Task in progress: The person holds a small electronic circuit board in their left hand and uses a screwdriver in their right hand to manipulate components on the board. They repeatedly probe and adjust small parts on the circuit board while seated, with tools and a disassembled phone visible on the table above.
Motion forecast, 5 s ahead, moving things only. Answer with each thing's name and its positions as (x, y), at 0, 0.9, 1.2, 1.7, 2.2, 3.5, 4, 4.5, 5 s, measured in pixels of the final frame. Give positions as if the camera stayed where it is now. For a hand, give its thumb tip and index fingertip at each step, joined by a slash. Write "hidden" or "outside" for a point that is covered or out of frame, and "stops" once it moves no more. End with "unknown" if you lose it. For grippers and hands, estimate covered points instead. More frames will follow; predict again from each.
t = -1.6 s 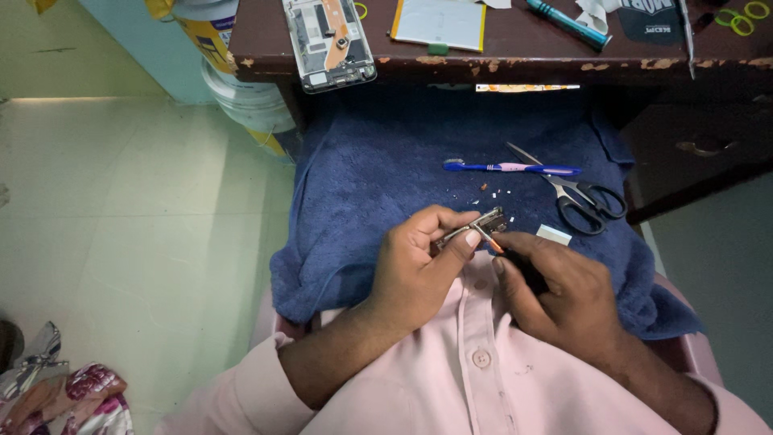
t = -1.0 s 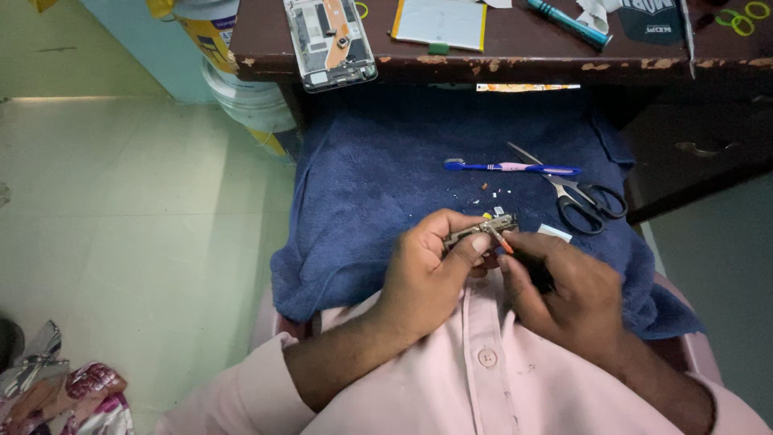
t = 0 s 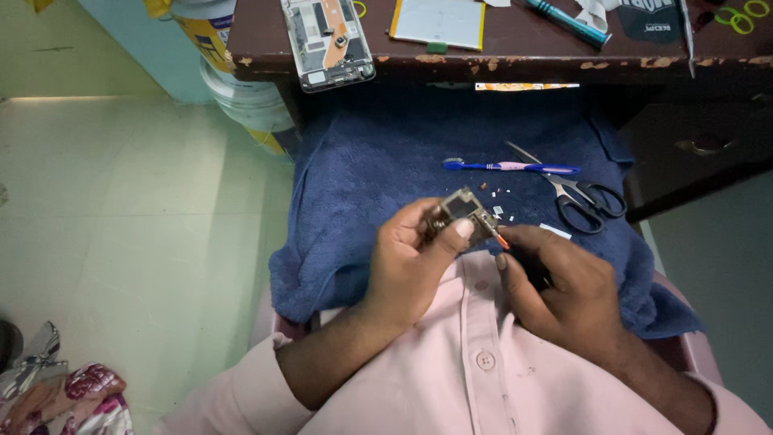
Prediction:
small phone circuit board: (461, 213) (450, 208) (454, 210) (451, 207) (450, 204) (391, 174) stops
black and orange screwdriver: (504, 243) hidden (537, 231) (508, 238) stops
black-handled scissors: (564, 187) (564, 187) (564, 187) (557, 186) (646, 221) (455, 245) (461, 242) (467, 244) (461, 242)
left hand: (465, 225)/(467, 211) (466, 234)/(468, 217) (468, 232)/(469, 224) (462, 230)/(466, 221) (457, 230)/(455, 187) (407, 207)/(389, 156) (405, 204)/(399, 166) (386, 194)/(410, 182) (397, 200)/(419, 178)
right hand: (504, 262)/(506, 232) (527, 227)/(530, 203) (555, 231)/(552, 216) (579, 224)/(587, 184) (635, 269)/(631, 232) (515, 290)/(507, 233) (505, 288)/(511, 229) (515, 294)/(509, 229) (517, 283)/(510, 225)

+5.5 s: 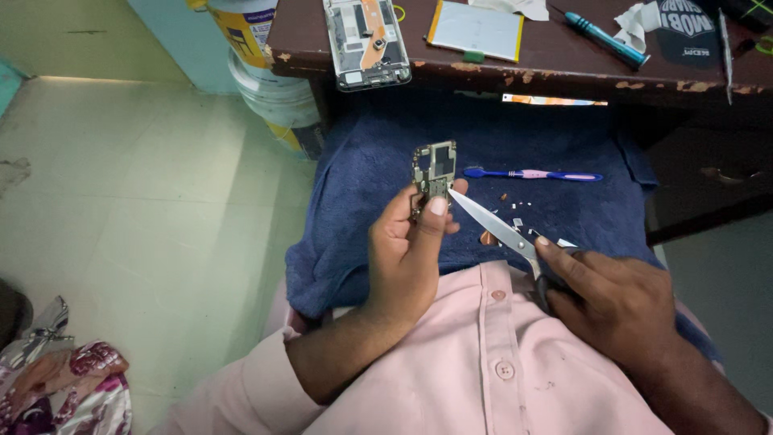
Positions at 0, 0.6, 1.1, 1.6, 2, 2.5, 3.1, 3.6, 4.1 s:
small phone circuit board: (435, 176) (448, 197) (463, 198) (476, 207) (486, 216) (481, 219) (467, 208) (465, 232) (475, 245)
black and orange screwdriver: (564, 248) (564, 248) (581, 245) (590, 240) (571, 257) (567, 257) (578, 260) (574, 257) (585, 266)
black-handled scissors: (522, 245) (601, 219) (618, 219) stops
left hand: (439, 203)/(452, 184) (462, 219)/(461, 222) (462, 216)/(475, 219) (479, 228)/(488, 232) (487, 241)/(497, 240) (482, 238)/(480, 203) (480, 231)/(456, 179) (492, 242)/(478, 206) (495, 253)/(499, 224)
right hand: (539, 296)/(540, 240) (618, 250)/(629, 225) (568, 262)/(581, 247) (563, 259)/(566, 238) (535, 281)/(530, 250) (532, 276)/(528, 250) (536, 281)/(531, 253) (529, 283)/(530, 250) (528, 286)/(525, 246)

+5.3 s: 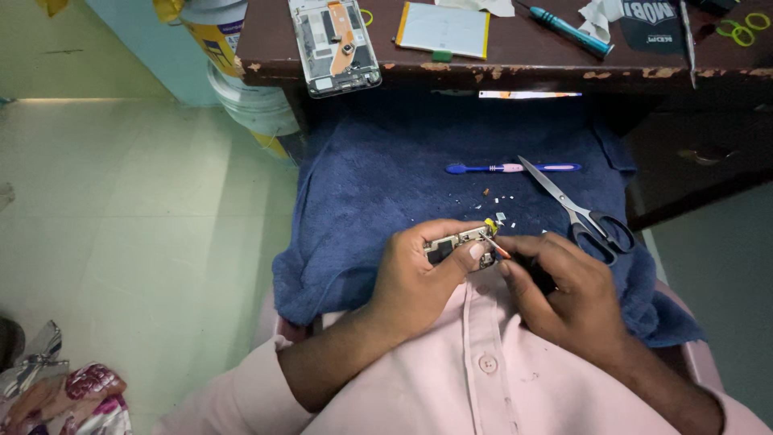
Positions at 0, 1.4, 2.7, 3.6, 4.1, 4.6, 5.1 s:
right hand: (504, 270)/(503, 240) (508, 275)/(507, 246) (498, 272)/(506, 259) (506, 270)/(505, 250) (498, 271)/(505, 247) (501, 272)/(512, 260) (502, 275)/(527, 251)

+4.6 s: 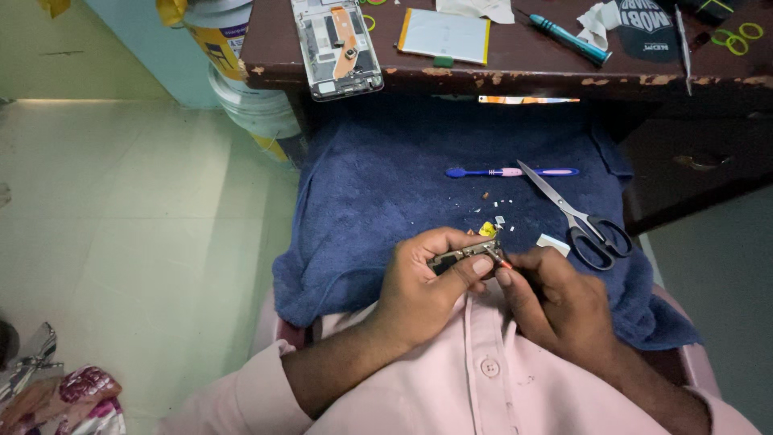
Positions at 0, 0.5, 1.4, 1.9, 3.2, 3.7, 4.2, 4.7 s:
small phone circuit board: (465, 254) (474, 248) (477, 247) (479, 243) (476, 246) (478, 246) (489, 243) (491, 247)
left hand: (485, 260)/(494, 250) (488, 256)/(495, 239) (488, 256)/(498, 262) (488, 253)/(494, 251) (489, 258)/(497, 229) (489, 255)/(490, 225) (492, 255)/(498, 243) (473, 238)/(491, 234)
right hand: (504, 276)/(515, 264) (505, 279)/(529, 256) (503, 274)/(517, 264) (502, 271)/(519, 266) (502, 270)/(513, 246) (502, 270)/(507, 249) (505, 260)/(521, 277) (498, 264)/(520, 281)

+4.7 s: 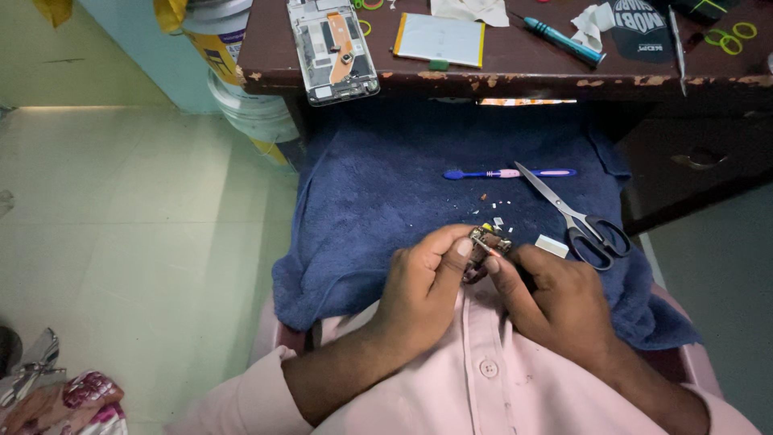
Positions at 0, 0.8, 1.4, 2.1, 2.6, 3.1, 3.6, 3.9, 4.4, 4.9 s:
small phone circuit board: (486, 248) (484, 257) (476, 245) (473, 253) (468, 253) (467, 257) (467, 254) (458, 252) stops
black and orange screwdriver: (495, 254) (492, 260) (504, 255) (499, 262) (499, 260) (498, 264) (527, 256) (510, 257) (501, 262) (499, 260)
left hand: (467, 239)/(485, 235) (470, 249)/(489, 250) (486, 256)/(499, 244) (485, 262)/(492, 259) (479, 259)/(483, 247) (480, 266)/(490, 264) (479, 261)/(487, 251) (471, 256)/(480, 235) (472, 257)/(478, 233) (473, 260)/(472, 247)
right hand: (494, 264)/(515, 282) (496, 270)/(505, 257) (506, 268)/(518, 239) (501, 276)/(516, 268) (500, 272)/(515, 261) (499, 274)/(515, 278) (531, 268)/(536, 265) (514, 267)/(507, 251) (504, 273)/(497, 257) (501, 274)/(502, 259)

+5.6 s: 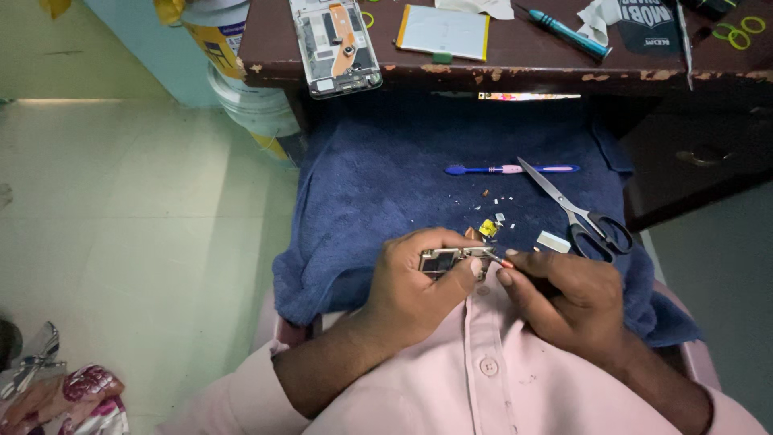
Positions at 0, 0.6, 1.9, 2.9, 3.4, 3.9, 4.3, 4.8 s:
small phone circuit board: (454, 259) (459, 263) (464, 261) (451, 219) (463, 236) (464, 240) stops
black and orange screwdriver: (507, 265) (511, 271) (515, 277) (551, 239) (587, 253) (575, 317) (572, 321) (570, 327)
left hand: (474, 263)/(476, 254) (478, 270)/(485, 263) (485, 269)/(498, 264) (455, 236)/(457, 229) (470, 253)/(475, 232) (474, 258)/(477, 241) (476, 261)/(479, 242) (478, 266)/(484, 242)
right hand: (504, 277)/(511, 257) (507, 281)/(515, 266) (508, 283)/(518, 276) (555, 258)/(531, 225) (601, 257)/(572, 245) (534, 302)/(549, 285) (531, 309)/(550, 294) (524, 302)/(557, 300)

